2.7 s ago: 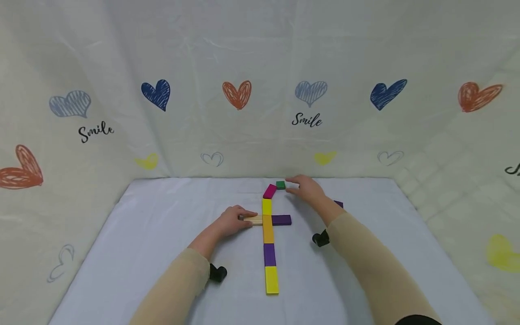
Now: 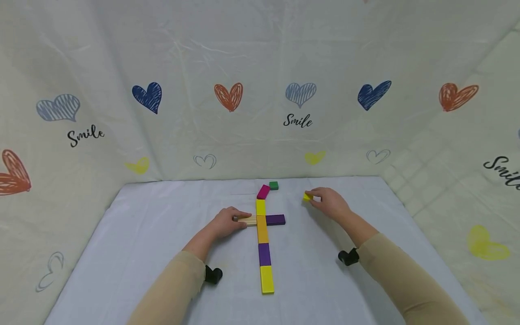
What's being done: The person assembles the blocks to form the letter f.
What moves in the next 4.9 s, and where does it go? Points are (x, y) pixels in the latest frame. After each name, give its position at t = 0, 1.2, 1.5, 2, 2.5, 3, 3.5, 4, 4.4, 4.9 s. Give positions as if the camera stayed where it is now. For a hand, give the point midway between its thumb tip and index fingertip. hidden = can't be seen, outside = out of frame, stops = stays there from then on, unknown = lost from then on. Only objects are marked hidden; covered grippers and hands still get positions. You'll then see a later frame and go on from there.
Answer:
small yellow block: (308, 197) (289, 189) (285, 189) stops
right hand: (316, 198) (298, 189) (294, 189) (291, 187) (290, 188) (290, 187) (292, 185) (302, 188) (318, 192) (333, 199)

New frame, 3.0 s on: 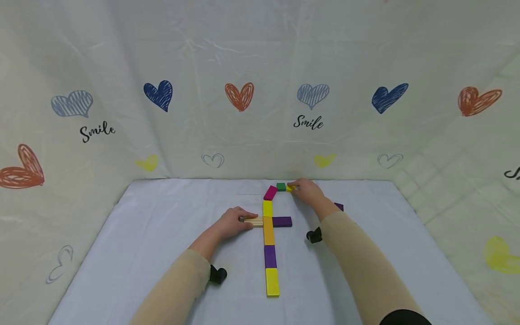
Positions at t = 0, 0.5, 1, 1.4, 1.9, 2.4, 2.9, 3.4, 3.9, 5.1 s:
small purple block: (339, 207) (339, 207) (339, 207) (339, 207) (339, 207) (339, 208) (338, 207) (334, 202) (321, 198) (301, 194)
right hand: (298, 189) (300, 187) (311, 191) (326, 195) (342, 203) (345, 208) (344, 208) (342, 203) (329, 199) (309, 196)

